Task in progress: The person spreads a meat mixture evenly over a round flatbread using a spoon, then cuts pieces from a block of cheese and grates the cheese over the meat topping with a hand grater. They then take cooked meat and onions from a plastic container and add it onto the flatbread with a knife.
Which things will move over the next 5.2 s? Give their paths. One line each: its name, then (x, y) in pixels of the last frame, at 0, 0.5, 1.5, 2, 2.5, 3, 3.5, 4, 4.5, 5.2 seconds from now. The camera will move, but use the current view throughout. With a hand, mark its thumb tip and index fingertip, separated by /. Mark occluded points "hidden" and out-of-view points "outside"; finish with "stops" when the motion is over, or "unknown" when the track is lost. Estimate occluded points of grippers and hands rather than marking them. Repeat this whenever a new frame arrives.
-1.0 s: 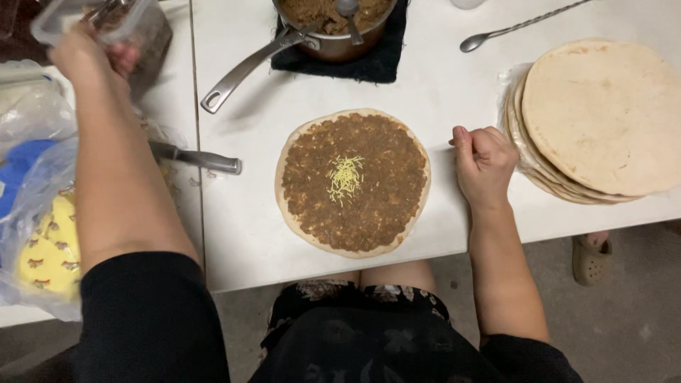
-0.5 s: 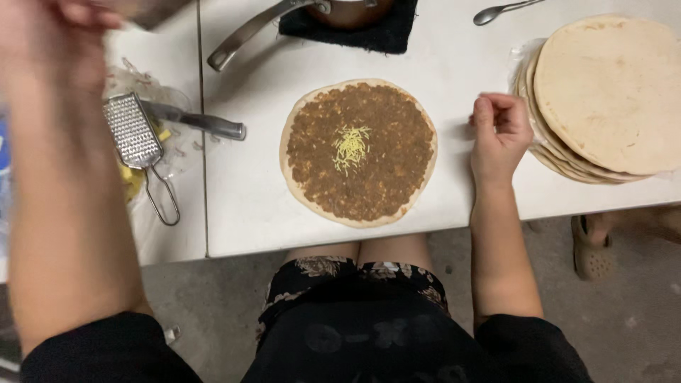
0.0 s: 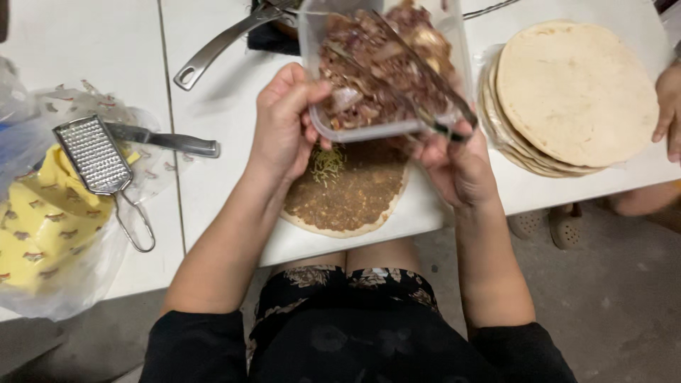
clear plastic container of cooked onions: (383, 62) (342, 83) (283, 76) (276, 75) (285, 75) (280, 72) (279, 69) (259, 67) stops
metal tongs: (404, 80) (404, 80) (362, 86) (388, 66) (371, 106) (370, 102) (361, 101) (440, 68) (389, 115) (390, 110)
left hand: (322, 81)/(306, 92) (285, 119)/(280, 88) (239, 106)/(255, 77) (232, 98)/(247, 83) (246, 100)/(247, 88) (240, 97)/(246, 84) (243, 97)/(242, 88) (222, 94)/(232, 84) stops
right hand: (454, 140)/(448, 81) (430, 133)/(391, 84) (374, 107)/(375, 59) (400, 91)/(409, 74) (384, 121)/(393, 106) (380, 118)/(391, 106) (370, 118)/(386, 109) (457, 96)/(459, 91) (398, 125)/(408, 121) (398, 121)/(408, 117)

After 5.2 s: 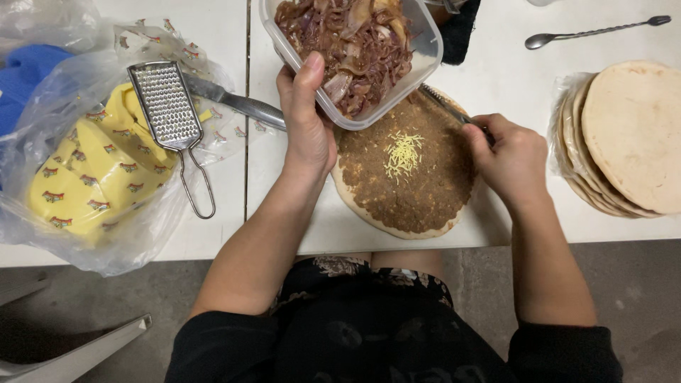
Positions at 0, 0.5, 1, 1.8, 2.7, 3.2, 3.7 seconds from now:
clear plastic container of cooked onions: (350, 46) (352, 46) (352, 45) (369, 51) (379, 58) (378, 55) (359, 52)
metal tongs: (456, 115) (452, 117) (453, 117) (460, 83) (441, 39) (518, 18) (514, 135)
left hand: (312, 64)/(305, 52) (313, 66)/(304, 52) (314, 64)/(306, 53) (336, 73)/(320, 58) (345, 77)/(329, 61) (343, 75)/(322, 60) (324, 71)/(309, 57)
right hand: (465, 128)/(474, 126) (459, 128)/(470, 123) (459, 128)/(467, 124) (474, 95)/(482, 90) (450, 51)/(464, 36) (542, 45)/(538, 40) (533, 150)/(533, 145)

